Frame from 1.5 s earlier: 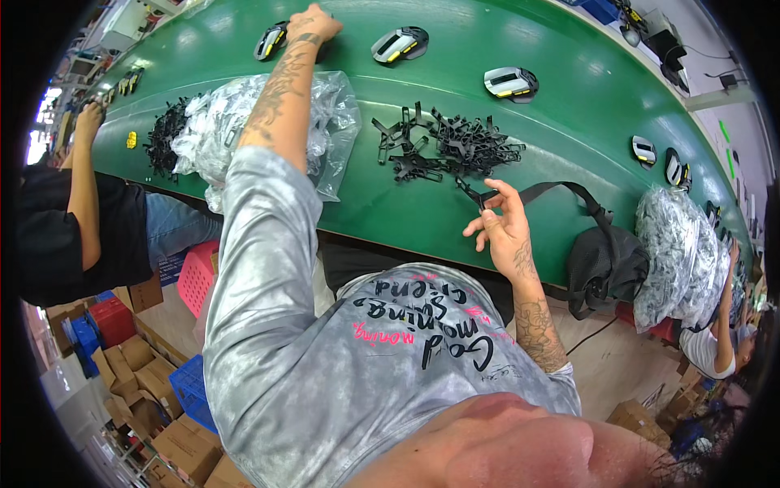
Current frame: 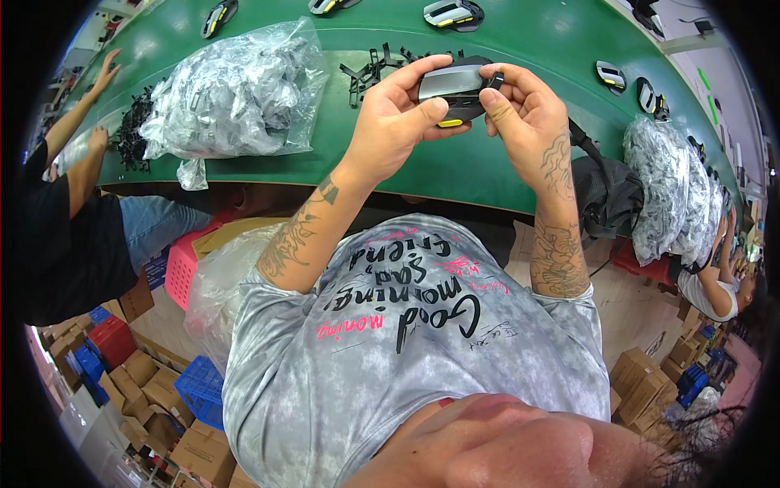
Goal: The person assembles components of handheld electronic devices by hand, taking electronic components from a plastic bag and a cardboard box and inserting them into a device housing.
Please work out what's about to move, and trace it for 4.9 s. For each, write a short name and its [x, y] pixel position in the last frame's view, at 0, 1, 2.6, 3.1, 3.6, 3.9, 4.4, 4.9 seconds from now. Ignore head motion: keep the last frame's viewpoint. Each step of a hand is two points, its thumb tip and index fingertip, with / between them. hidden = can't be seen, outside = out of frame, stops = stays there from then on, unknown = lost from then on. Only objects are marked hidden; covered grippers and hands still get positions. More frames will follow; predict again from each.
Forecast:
black and silver computer mouse: [455, 95] [442, 92] [224, 17] stops
black and silver computer mouse: [331, 4] [331, 4] [337, 13] [343, 64] [428, 67] [438, 74] [434, 83] [441, 87]
black plastic clip: hidden hidden hidden [402, 25] [462, 82] [474, 78] hidden hidden
left hand: [441, 93]/[449, 63] [424, 91]/[437, 60] outside [336, 69]/[343, 40] [432, 111]/[424, 47] [426, 109]/[420, 51] [431, 108]/[427, 61] [431, 99]/[434, 57]
right hand: [483, 91]/[480, 76] [477, 94]/[471, 57] [338, 80]/[348, 61] [408, 23]/[410, 24] [471, 97]/[462, 76] [481, 94]/[472, 86] [467, 97]/[473, 91] [441, 97]/[470, 55]

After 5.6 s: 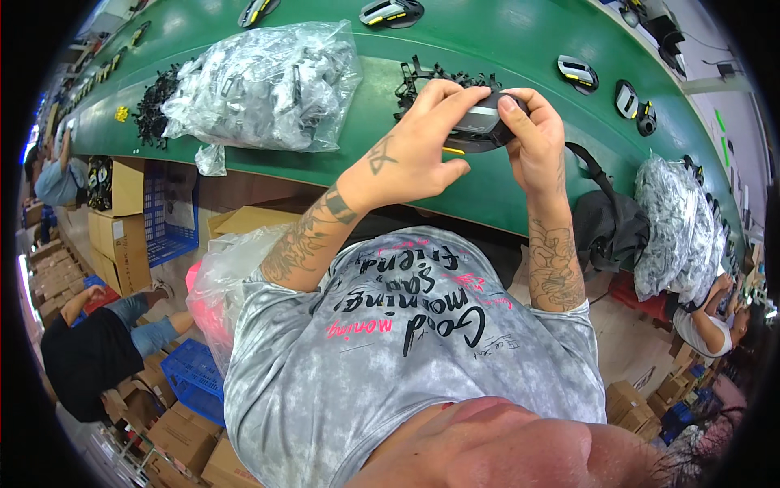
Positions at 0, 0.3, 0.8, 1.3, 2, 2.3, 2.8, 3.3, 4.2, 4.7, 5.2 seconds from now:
black and silver computer mouse: [480, 122] [421, 72] [307, 5] stops
black and silver computer mouse: [391, 13] [391, 13] [398, 11] [396, 87] [431, 118] [414, 111] [460, 148] [464, 153] [466, 156] stops
black plastic clip: hidden hidden hidden hidden [442, 61] [475, 36] [497, 147] [487, 143] hidden hidden hidden
left hand: [461, 148]/[487, 90] outside [386, 9]/outside [388, 84]/[394, 70] [424, 122]/[435, 95] [408, 118]/[419, 90] [445, 155]/[453, 128] [444, 165]/[450, 133] [447, 162]/[455, 139] [446, 159]/[454, 139] [457, 179]/[467, 136]
right hand: [507, 94]/[497, 88] [561, 97]/[552, 82] [468, 141]/[467, 129] [414, 68]/[423, 59] [450, 67]/[454, 65] [492, 38]/[492, 33] [505, 138]/[500, 123] [478, 152]/[488, 134] [460, 164]/[494, 138] [471, 168]/[487, 134] [492, 147]/[487, 146]

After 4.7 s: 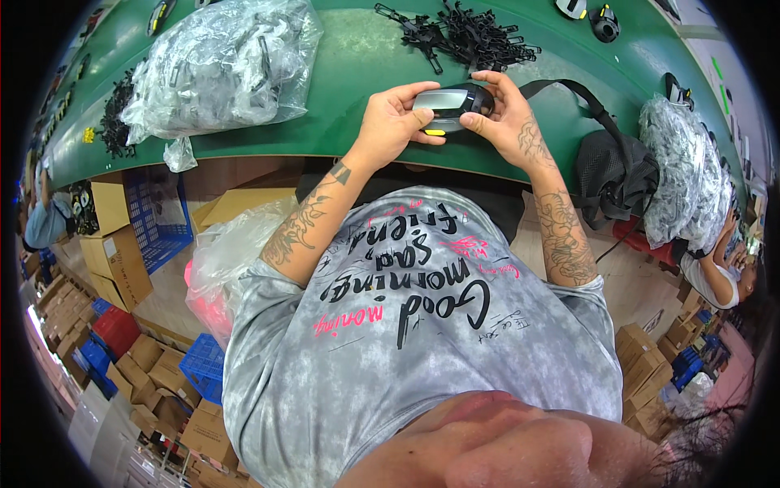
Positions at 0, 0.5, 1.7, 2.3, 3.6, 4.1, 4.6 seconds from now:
black and silver computer mouse: [453, 107] [470, 100] outside stops
black and silver computer mouse: outside outside outside [401, 91] [444, 86] [447, 86] [453, 83]
left hand: [431, 108]/[437, 85] [445, 128]/[451, 79] outside [405, 112]/[401, 67] [432, 101]/[440, 64] [433, 89]/[439, 67] [433, 96]/[438, 70]
right hand: [459, 114]/[474, 76] [481, 89]/[476, 89] [503, 104]/[508, 105] [386, 12]/outside [460, 91]/[463, 91] [470, 89]/[485, 85] [449, 95]/[492, 62]

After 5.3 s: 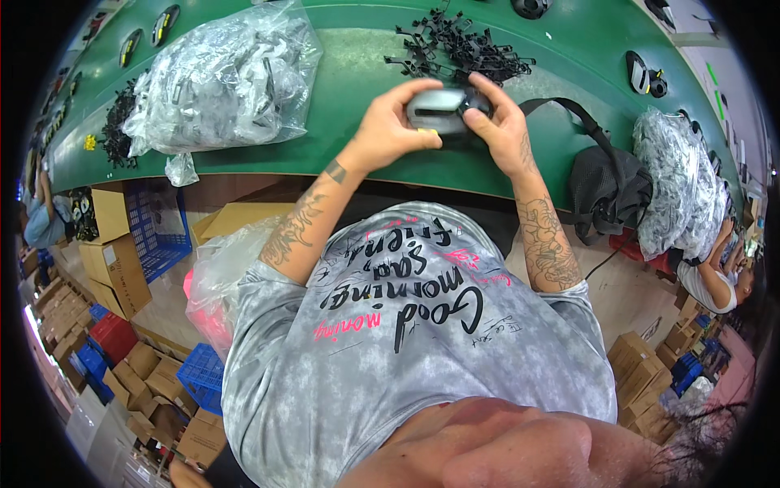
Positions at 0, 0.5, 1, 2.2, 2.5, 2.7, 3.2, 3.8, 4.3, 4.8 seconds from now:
black and silver computer mouse: [447, 112] [474, 92] outside stops
black and silver computer mouse: outside outside outside [406, 137] [427, 116] [443, 109] [440, 109] [443, 108] [451, 119] [450, 119]
black plastic clip: hidden hidden hidden hidden [427, 47] [473, 67] [467, 102] hidden hidden hidden
left hand: [439, 135]/[441, 89] [438, 105]/[444, 61] outside [394, 155]/[403, 117] [410, 127]/[417, 92] [424, 123]/[429, 89] [422, 125]/[427, 89] [425, 126]/[429, 89] [431, 129]/[433, 99] [425, 125]/[432, 97]
right hand: [464, 114]/[471, 81] [488, 110]/[495, 93] [478, 116]/[483, 110] [404, 62]/[401, 52] [429, 61]/[434, 40] [466, 76]/[464, 56] [455, 113]/[466, 111] [454, 111]/[468, 112] [442, 126]/[477, 86] [456, 136]/[475, 86]

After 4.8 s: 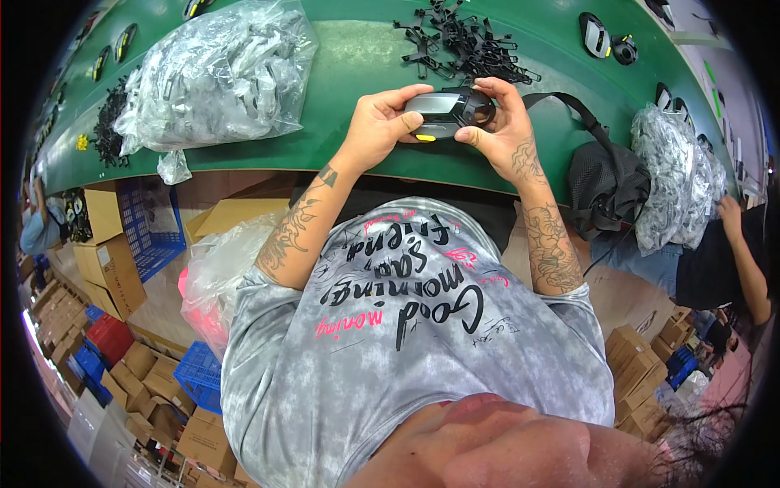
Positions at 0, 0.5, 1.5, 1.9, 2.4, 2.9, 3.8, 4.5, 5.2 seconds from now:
black and silver computer mouse: [448, 113] [452, 97] outside stops
black and silver computer mouse: outside outside outside [394, 70] [424, 90] [434, 107] [444, 116] [448, 133] outside
black plastic clip: hidden hidden [466, 112] [510, 97] [470, 104] hidden hidden hidden hidden
left hand: [423, 120]/[430, 91] [425, 113]/[432, 66] outside [399, 71]/[393, 49] [404, 85]/[409, 69] [425, 120]/[425, 81] [426, 125]/[430, 94] [438, 146]/[449, 107] outside
right hand: [455, 132]/[474, 80] [476, 107]/[493, 86] [454, 134]/[466, 133] [525, 108]/[544, 81] [482, 109]/[477, 104] [454, 100]/[455, 101] [441, 124]/[477, 85] [467, 112]/[464, 110] [470, 119]/[468, 111]

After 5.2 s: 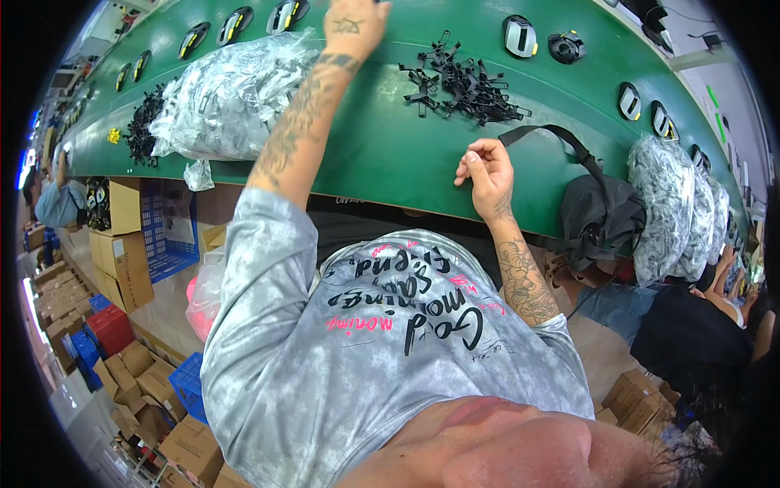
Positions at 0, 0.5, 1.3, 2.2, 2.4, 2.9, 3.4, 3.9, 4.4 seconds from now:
black and silver computer mouse: [380, 5] [363, 4] [321, 5] stops
black and silver computer mouse: [519, 35] [519, 35] [519, 35] [519, 35] [519, 35] [519, 35] [519, 35] [476, 8] [454, 105]
black plastic clip: hidden hidden [450, 111] [454, 111] [461, 128] [486, 141] [506, 153] [482, 163] [484, 172]
small clear plastic bag: hidden hidden [447, 111] [448, 110] [456, 130] [464, 120] [389, 81] [441, 45] [400, 149]
left hand: [391, 11]/[377, 6] [278, 109]/[270, 107] [419, 106]/[432, 106] [431, 137]/[429, 145] [449, 154]/[444, 156] [444, 134]/[442, 141] [402, 45]/[396, 37] [481, 23]/[442, 6] [419, 109]/[424, 79]
right hand: [470, 154]/[470, 147] [462, 157]/[463, 156] [438, 134]/[439, 122] [498, 130]/[500, 112] [480, 134]/[478, 122] [505, 113]/[501, 127] [507, 146]/[508, 142] [477, 173]/[482, 151] [492, 177]/[495, 173]

